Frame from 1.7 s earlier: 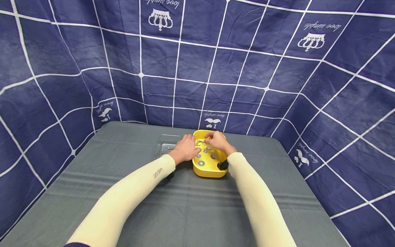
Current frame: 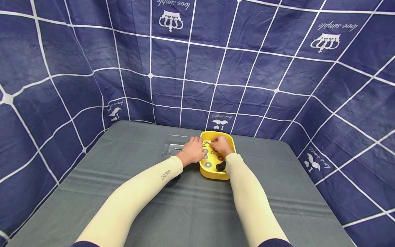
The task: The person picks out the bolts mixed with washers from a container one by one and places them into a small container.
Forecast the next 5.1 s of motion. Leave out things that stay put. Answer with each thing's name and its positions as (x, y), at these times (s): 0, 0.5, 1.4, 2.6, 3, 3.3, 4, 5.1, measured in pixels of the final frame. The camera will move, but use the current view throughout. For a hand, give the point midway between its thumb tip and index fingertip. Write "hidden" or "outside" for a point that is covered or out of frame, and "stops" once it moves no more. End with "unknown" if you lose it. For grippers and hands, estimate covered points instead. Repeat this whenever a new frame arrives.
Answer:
small silver bolt: (208, 142) (207, 142) (207, 142) (209, 140) (208, 138) (204, 136) (194, 132) (179, 138)
left hand: (201, 146) (201, 146) (201, 146) (195, 143) (190, 140) (186, 140) (175, 141) (166, 144)
right hand: (208, 144) (208, 145) (209, 147) (210, 142) (208, 140) (206, 137) (194, 134) (180, 140)

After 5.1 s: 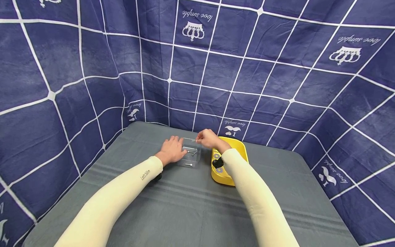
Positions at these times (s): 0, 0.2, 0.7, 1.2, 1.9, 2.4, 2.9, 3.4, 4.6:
small silver bolt: (194, 141) (192, 142) (189, 145) (190, 149) hidden hidden hidden hidden hidden
left hand: (181, 146) (180, 146) (180, 145) (180, 146) (189, 142) (199, 141) (205, 143) (212, 144) (216, 150)
right hand: (194, 142) (192, 144) (189, 146) (190, 146) (200, 141) (206, 140) (214, 140) (224, 140) (231, 146)

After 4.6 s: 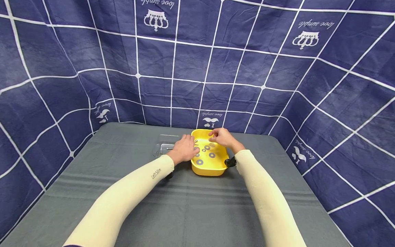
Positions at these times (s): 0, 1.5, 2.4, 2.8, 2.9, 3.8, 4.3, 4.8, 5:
small silver bolt: hidden (196, 144) (197, 145) (197, 144) (197, 144) (197, 139) (193, 134) (187, 131) (183, 131)
left hand: (192, 145) (192, 146) (192, 146) (192, 146) (192, 146) (189, 142) (179, 139) (171, 139) (167, 139)
right hand: (207, 139) (196, 147) (196, 148) (197, 148) (198, 147) (198, 139) (195, 135) (188, 133) (184, 133)

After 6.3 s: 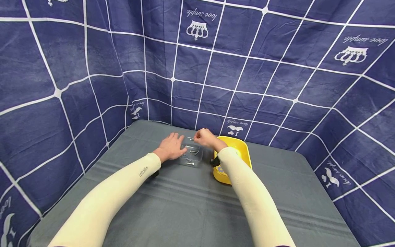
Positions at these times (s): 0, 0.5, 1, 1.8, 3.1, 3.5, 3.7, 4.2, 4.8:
left hand: (181, 143) (181, 145) (181, 145) (191, 141) (211, 144) (215, 145) (217, 146) (220, 148) (219, 150)
right hand: (192, 141) (191, 146) (191, 146) (199, 141) (219, 141) (221, 142) (222, 142) stops

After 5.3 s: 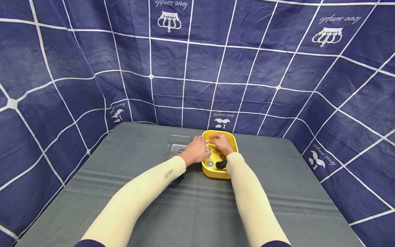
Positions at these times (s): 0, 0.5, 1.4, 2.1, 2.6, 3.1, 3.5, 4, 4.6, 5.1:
small silver bolt: hidden hidden hidden (207, 145) (208, 144) (208, 139) (206, 133) (196, 133) (185, 136) (179, 137)
left hand: (205, 147) (204, 147) (204, 148) (204, 147) (203, 146) (201, 143) (195, 140) (186, 139) (176, 140) (170, 142)
right hand: (207, 141) (206, 141) (204, 144) (206, 146) (209, 146) (209, 138) (206, 134) (196, 134) (186, 137) (180, 138)

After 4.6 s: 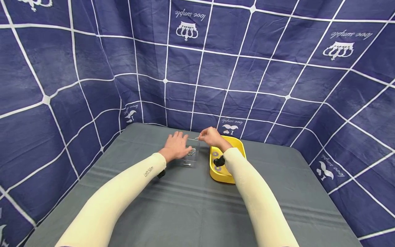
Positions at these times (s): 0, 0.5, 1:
small silver bolt: (196, 139) (191, 139) (188, 142)
right hand: (197, 140) (191, 141) (187, 143)

